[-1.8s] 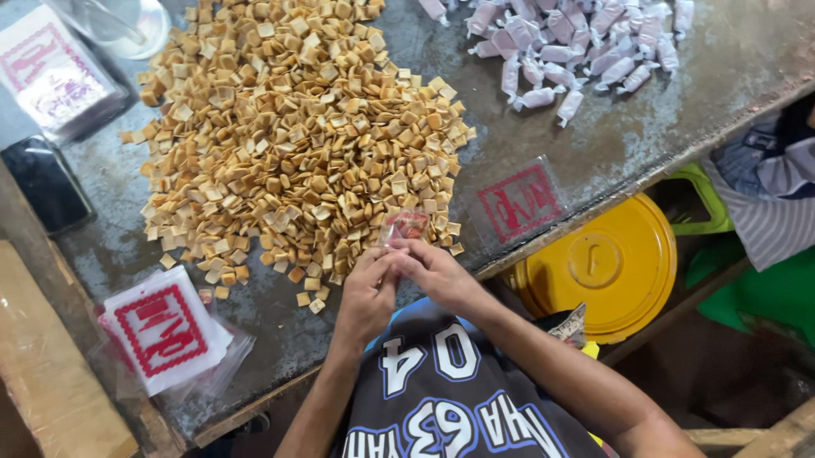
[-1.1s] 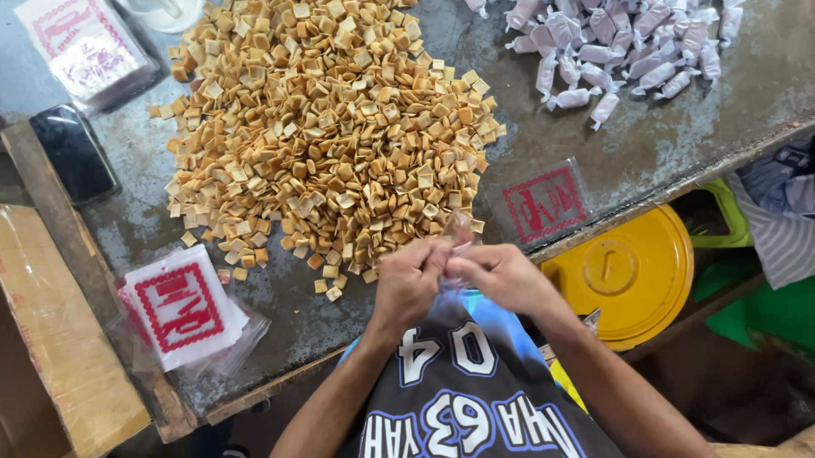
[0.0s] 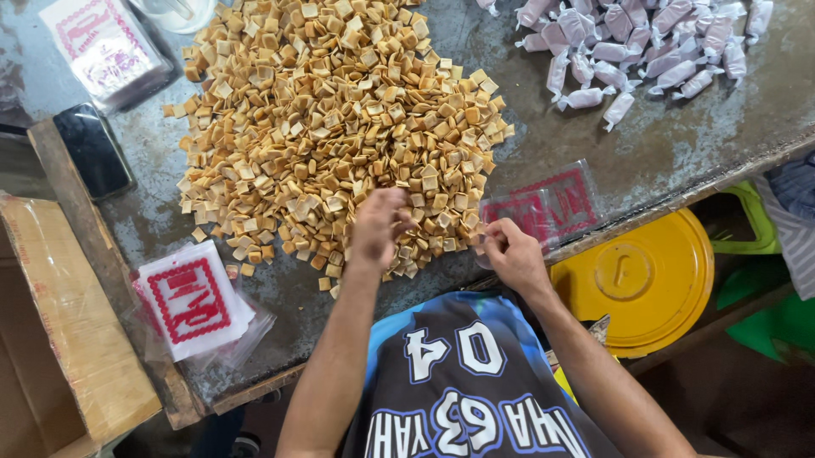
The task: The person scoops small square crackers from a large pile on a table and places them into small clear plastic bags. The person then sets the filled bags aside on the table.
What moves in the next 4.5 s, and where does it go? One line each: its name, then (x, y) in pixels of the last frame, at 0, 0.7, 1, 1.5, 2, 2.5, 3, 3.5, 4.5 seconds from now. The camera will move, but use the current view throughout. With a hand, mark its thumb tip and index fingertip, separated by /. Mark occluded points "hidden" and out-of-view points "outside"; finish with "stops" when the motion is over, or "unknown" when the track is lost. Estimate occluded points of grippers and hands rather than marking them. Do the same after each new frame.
clear plastic bag with red print: (512, 221) (531, 215) (532, 206) (559, 206) (530, 220) (530, 220) (527, 220) stops
left hand: (398, 194)/(403, 194) (396, 198)/(402, 198) (430, 241)/(434, 233) (440, 222)/(436, 222) (467, 225)/(458, 211) (465, 192)/(463, 183) (450, 213)/(447, 207) (450, 177)/(450, 183) (491, 113)/(486, 111)
right hand: (487, 241)/(486, 233) (510, 239)/(508, 229) (525, 221)/(521, 212) (563, 220)/(557, 202) (517, 241)/(511, 228) stops

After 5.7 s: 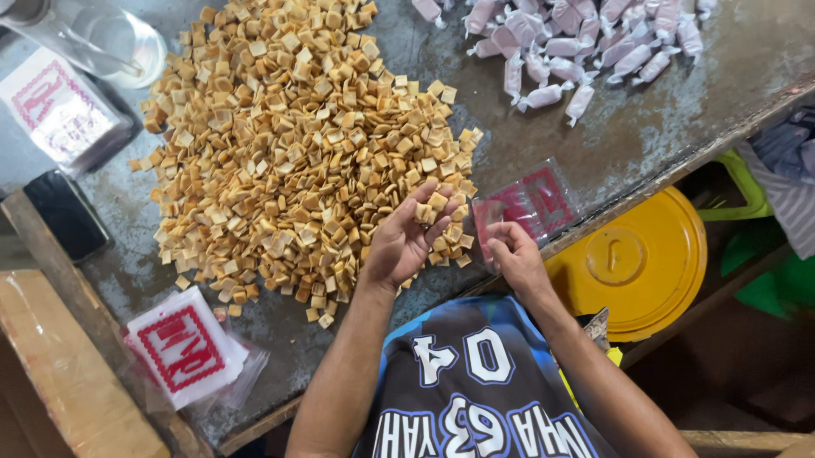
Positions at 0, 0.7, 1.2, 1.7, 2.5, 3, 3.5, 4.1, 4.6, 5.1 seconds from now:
clear plastic bag with red print: (495, 223) (477, 223) (435, 246) (436, 250) (447, 258) (509, 262) (521, 272) (551, 253) (538, 244) (537, 249)
handful of square crackers: (430, 210) (395, 257) (400, 277) (406, 277) (419, 275) (497, 271) (519, 278) (531, 265) (520, 258) (521, 263)
left hand: (415, 202)/(433, 183) (386, 246)/(400, 234) (422, 274)/(427, 262) (414, 278)/(418, 268) (425, 291)/(428, 248) (387, 241)/(385, 225) (393, 233)/(387, 222) (394, 204)/(394, 195) (439, 230)/(441, 229) (449, 243)/(442, 236)
right hand: (490, 240)/(486, 227) (445, 253)/(446, 248) (429, 269)/(427, 262) (435, 270)/(433, 265) (480, 224)/(462, 235) (524, 231)/(503, 246) (526, 242)/(509, 244) (556, 243)/(529, 238) (531, 243)/(522, 246) (540, 237)/(523, 245)

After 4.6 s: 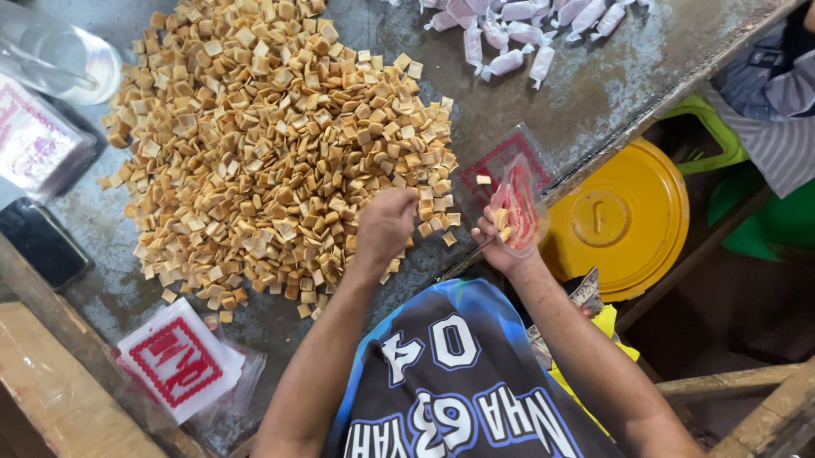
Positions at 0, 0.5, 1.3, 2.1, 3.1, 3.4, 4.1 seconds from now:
clear plastic bag with red print: (517, 207) (516, 211) (562, 222) (540, 216) (538, 214) (518, 213) (496, 213)
handful of square crackers: (502, 224) (502, 227) (541, 229) (521, 227) (515, 221) (496, 222) (475, 224)
left hand: (418, 206)/(420, 204) (429, 218)/(422, 212) (476, 190)/(472, 192) (431, 187)/(425, 186) (428, 234)/(433, 232) (417, 267)/(419, 261) (392, 246)/(391, 242)
right hand: (510, 207)/(502, 212) (517, 200)/(501, 209) (549, 215)/(533, 204) (525, 209)/(509, 202) (520, 200)/(503, 202) (498, 203)/(482, 205) (470, 215)/(461, 207)

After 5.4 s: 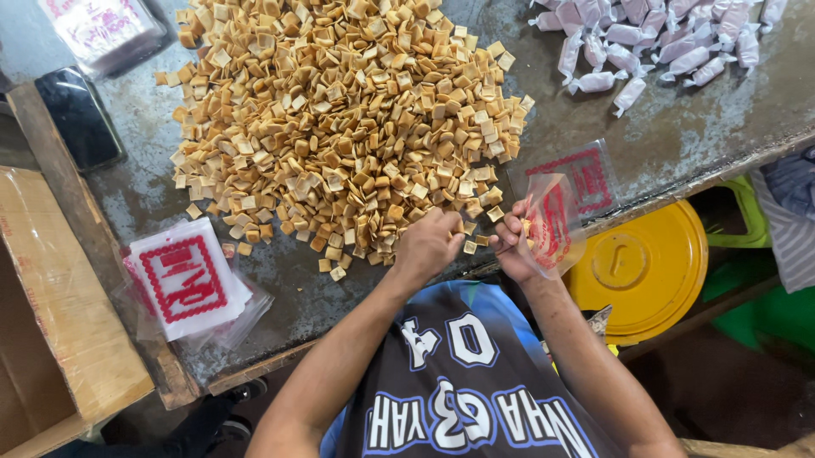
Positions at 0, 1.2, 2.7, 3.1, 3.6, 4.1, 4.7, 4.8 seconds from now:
clear plastic bag with red print: (551, 225) (534, 229) (420, 223) (418, 225) (519, 229) (526, 233) (482, 214) (476, 210)
handful of square crackers: hidden (362, 214) hidden (355, 224) (387, 238) (410, 236) (452, 233) (452, 229)
left hand: (462, 240)/(454, 231) (352, 195)/(366, 194) (389, 209)/(398, 201) (357, 194)/(363, 184) (403, 212)/(402, 209) (436, 223)/(436, 216) (458, 237)/(462, 220) (469, 233)/(470, 215)
right hand: (532, 215)/(516, 210) (521, 219)/(505, 212) (474, 254)/(472, 204) (468, 237)/(469, 201) (528, 218)/(517, 184) (530, 210)/(522, 185) (507, 209)/(496, 196) (502, 206)/(486, 195)

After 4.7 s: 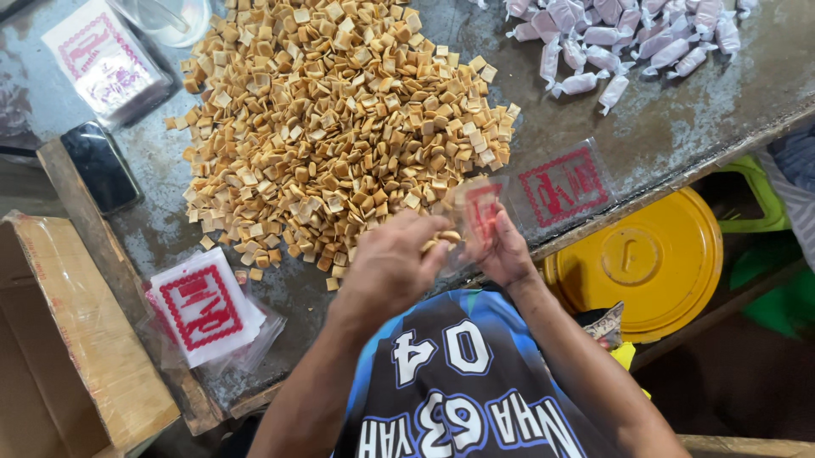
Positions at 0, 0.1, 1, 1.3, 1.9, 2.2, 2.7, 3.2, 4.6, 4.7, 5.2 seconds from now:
clear plastic bag with red print: (478, 219) (468, 215) (436, 220) (479, 213) (490, 207) (504, 203) (495, 212) (496, 210) (472, 217) (468, 218) (418, 249)
handful of square crackers: hidden hidden hidden hidden hidden hidden hidden (407, 250) (327, 274) (318, 282) (335, 275)
left hand: (447, 242)/(451, 226) (456, 238)/(457, 221) (426, 223)/(443, 211) (415, 207)/(421, 188) (432, 243)/(424, 235) (421, 226)/(423, 217) (434, 235)/(436, 225) (404, 234)/(407, 231) (323, 265)/(327, 257) (306, 266)/(313, 262) (346, 275)/(331, 272)
right hand: (502, 212)/(489, 200) (497, 209)/(480, 200) (460, 217)/(442, 208) (510, 187)/(479, 183) (521, 196)/(498, 196) (532, 200)/(501, 193) (524, 205)/(506, 197) (521, 204)/(501, 198) (492, 206)/(466, 205) (488, 209)/(462, 208) (452, 229)/(422, 225)

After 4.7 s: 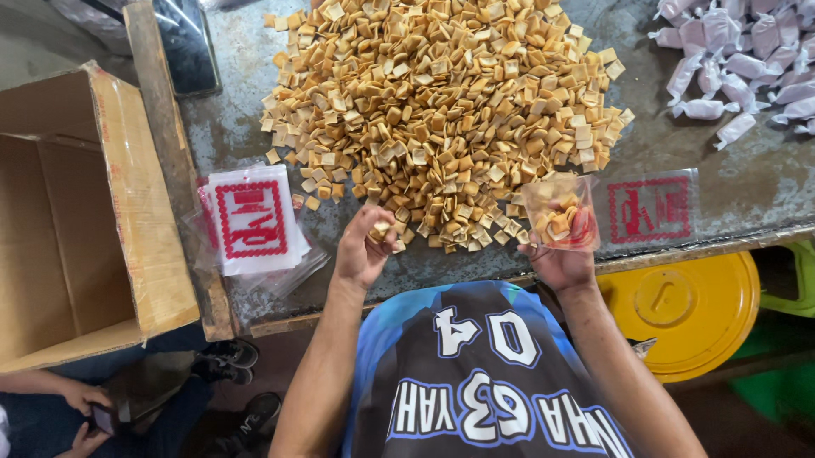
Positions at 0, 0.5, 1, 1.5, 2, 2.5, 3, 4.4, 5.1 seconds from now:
clear plastic bag with red print: (560, 214) (497, 230) (474, 216) (488, 214) (552, 211) (557, 218) (544, 234) (559, 225) (564, 228)
handful of square crackers: (385, 233) (395, 231) (391, 232) (465, 210) hidden hidden hidden hidden hidden
left hand: (378, 213)/(385, 212) (405, 234)/(392, 227) (391, 221)/(391, 211) (484, 224)/(489, 199) (442, 186)/(443, 177) (428, 232)/(422, 222) (415, 225)/(416, 221) (471, 189)/(461, 152) (484, 193)/(473, 184)
right hand: (586, 211)/(558, 202) (541, 220)/(509, 207) (511, 239)/(503, 210) (506, 235)/(495, 207) (560, 212)/(526, 210) (563, 221)/(547, 234) (565, 223)/(544, 230) (588, 226)/(557, 203) (595, 227)/(564, 205)

